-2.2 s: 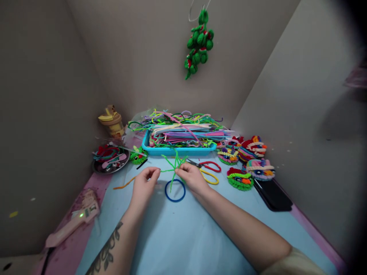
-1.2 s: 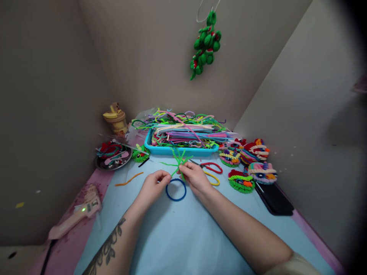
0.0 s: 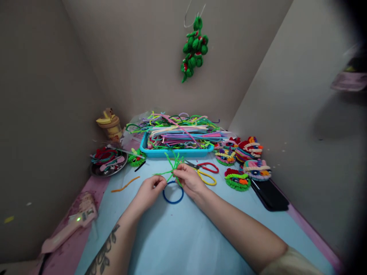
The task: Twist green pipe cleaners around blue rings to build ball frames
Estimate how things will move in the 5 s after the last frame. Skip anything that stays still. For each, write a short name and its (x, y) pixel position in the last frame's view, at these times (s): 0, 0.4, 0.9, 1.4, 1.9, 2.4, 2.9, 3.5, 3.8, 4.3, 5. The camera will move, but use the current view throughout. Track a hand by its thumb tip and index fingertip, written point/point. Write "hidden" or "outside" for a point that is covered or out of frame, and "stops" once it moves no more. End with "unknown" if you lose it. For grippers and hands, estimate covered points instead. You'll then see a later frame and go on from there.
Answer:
green pipe cleaner star: (173, 171) (174, 170) (174, 171) (187, 179) (186, 183) (182, 179) (173, 171) (170, 172) (175, 174) (184, 180) (187, 184)
left hand: (167, 181)/(166, 188) (168, 183)/(167, 188) (164, 176)/(160, 167) (192, 180)/(186, 186) (188, 181)/(182, 189) (184, 177)/(180, 184) (173, 169)/(172, 174) (172, 170)/(170, 177) (177, 173)/(175, 179) (186, 180)/(183, 186) (190, 183)/(185, 191)
right hand: (173, 171)/(178, 171) (174, 171)/(176, 169) (175, 171)/(179, 166) (188, 179)/(195, 173) (195, 171)/(193, 170) (196, 170)/(197, 174) (178, 191)/(181, 195) (185, 186)/(186, 191) (188, 180)/(186, 180) (183, 186)/(186, 190) (190, 178)/(190, 178)

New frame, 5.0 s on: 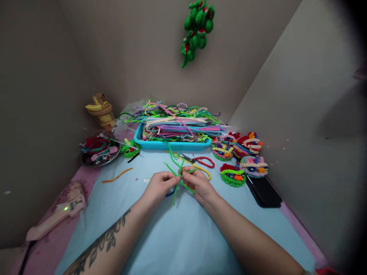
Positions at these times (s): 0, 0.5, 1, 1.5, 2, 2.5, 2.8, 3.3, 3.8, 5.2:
green pipe cleaner star: (179, 178) (179, 179) (166, 166) (167, 167) (166, 166) (153, 158) (147, 156) (142, 155) (139, 153) (110, 150)
pile of multicolored pipe cleaners: (175, 125) (175, 125) (175, 125) (175, 125) (175, 125) (175, 125) (175, 125) (175, 125) (175, 125) (179, 114)
left hand: (182, 177)/(177, 185) (181, 179)/(177, 186) (167, 164)/(165, 170) (170, 166)/(166, 174) (168, 165)/(165, 173) (152, 158)/(151, 163) (148, 156)/(147, 163) (145, 153)/(145, 156) (141, 152)/(140, 155) (111, 150)/(111, 152)
right hand: (183, 172)/(183, 172) (180, 174)/(182, 177) (181, 171)/(181, 173) (183, 171)/(185, 174) (181, 174)/(183, 177) (198, 159)/(197, 159) (204, 157)/(204, 155) (195, 172)/(195, 173) (197, 169)/(198, 170) (174, 124)/(166, 121)

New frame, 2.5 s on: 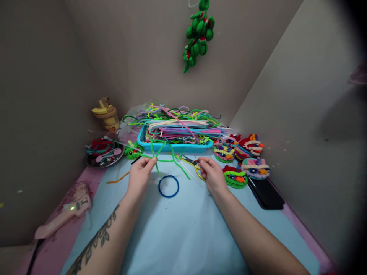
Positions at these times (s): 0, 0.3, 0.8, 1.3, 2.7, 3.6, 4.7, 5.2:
green pipe cleaner star: (156, 159) (151, 158) (146, 156) (143, 154) (115, 151) (121, 151) (124, 150) (141, 155)
short pink pipe cleaner: hidden hidden hidden hidden hidden hidden (173, 130) (161, 143)
pile of multicolored pipe cleaners: (177, 127) (177, 127) (177, 127) (177, 127) (180, 116) (181, 116) (179, 118) (171, 124)
left hand: (156, 159)/(155, 165) (152, 157)/(150, 164) (149, 155)/(148, 157) (145, 154)/(144, 156) (116, 152)/(116, 153) (121, 152)/(122, 152) (125, 151)/(125, 152) (143, 154)/(143, 156)
right hand: (200, 160)/(199, 160) (206, 158)/(206, 157) (197, 174)/(197, 174) (199, 170)/(200, 171) (176, 126)/(168, 124) (180, 133)/(175, 134) (176, 136)/(176, 137) (167, 150)/(166, 148)

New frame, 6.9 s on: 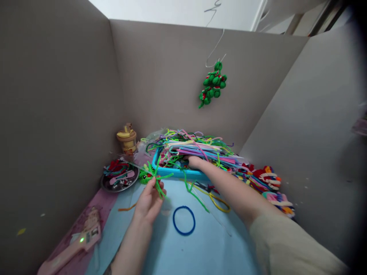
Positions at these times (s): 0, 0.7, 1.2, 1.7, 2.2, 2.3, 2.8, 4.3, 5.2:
green pipe cleaner star: (155, 178) (156, 179) (156, 178) (156, 178) (158, 179) (158, 179) (164, 180) (187, 191) (188, 194)
short light blue pipe cleaner: hidden hidden hidden hidden hidden hidden hidden (189, 204) (189, 196)
pile of multicolored pipe cleaners: (194, 150) (193, 139) (193, 138) (194, 138) (193, 139) (194, 139) (193, 147) (198, 155) (198, 155)
left hand: (155, 179)/(156, 178) (156, 180)/(159, 179) (156, 179)/(158, 179) (156, 180)/(158, 179) (158, 180)/(159, 180) (158, 180)/(159, 181) (165, 180)/(163, 184) (189, 192)/(189, 194) (191, 195)/(188, 199)
right hand: (189, 165)/(182, 160) (197, 156)/(189, 154) (200, 156)/(194, 156) (205, 164)/(203, 164) (204, 163)/(201, 164) (203, 164)/(200, 165) (195, 165)/(193, 167) (197, 202)/(191, 203) (197, 196)/(194, 198)

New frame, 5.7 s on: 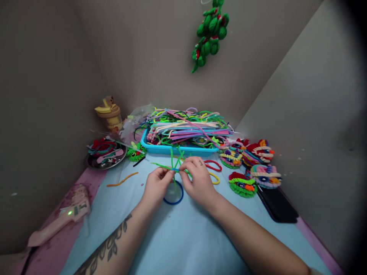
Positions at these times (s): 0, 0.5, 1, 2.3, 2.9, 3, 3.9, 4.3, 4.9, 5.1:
green pipe cleaner star: (174, 170) (175, 170) (174, 172) (176, 175) (174, 172) (174, 173) (179, 178) (178, 177) (177, 175) (176, 174)
short light blue pipe cleaner: (175, 170) (175, 170) hidden (176, 176) (174, 173) (174, 174) (178, 180) (177, 178) (176, 177) (175, 175)
left hand: (176, 171)/(173, 176) (178, 173)/(177, 176) (175, 170)/(174, 178) (176, 173)/(172, 181) (174, 170)/(170, 178) (174, 170)/(171, 178) (180, 177)/(177, 183) (179, 176)/(175, 183) (177, 172)/(175, 179) (177, 172)/(174, 177)
right hand: (182, 171)/(180, 173) (180, 174)/(176, 177) (177, 177)/(173, 175) (179, 172)/(182, 176) (175, 176)/(178, 175) (174, 177)/(178, 177) (181, 177)/(181, 180) (180, 178)/(177, 173) (178, 175)/(177, 178) (176, 178)/(176, 176)

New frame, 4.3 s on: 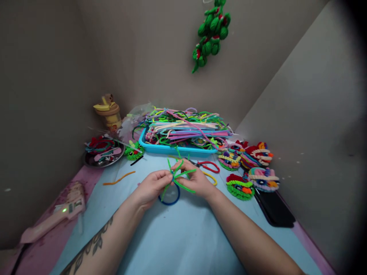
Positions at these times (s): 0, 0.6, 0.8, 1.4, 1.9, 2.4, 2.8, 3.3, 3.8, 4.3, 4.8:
left hand: (175, 176)/(171, 183) (174, 173)/(171, 179) (173, 172)/(171, 178) (175, 174)/(172, 181) (175, 176)/(171, 181) (176, 177)/(172, 182) (172, 174)/(171, 181) (172, 175)/(173, 178) (171, 175)/(173, 175) (172, 179)/(174, 178) (173, 180)/(171, 182)

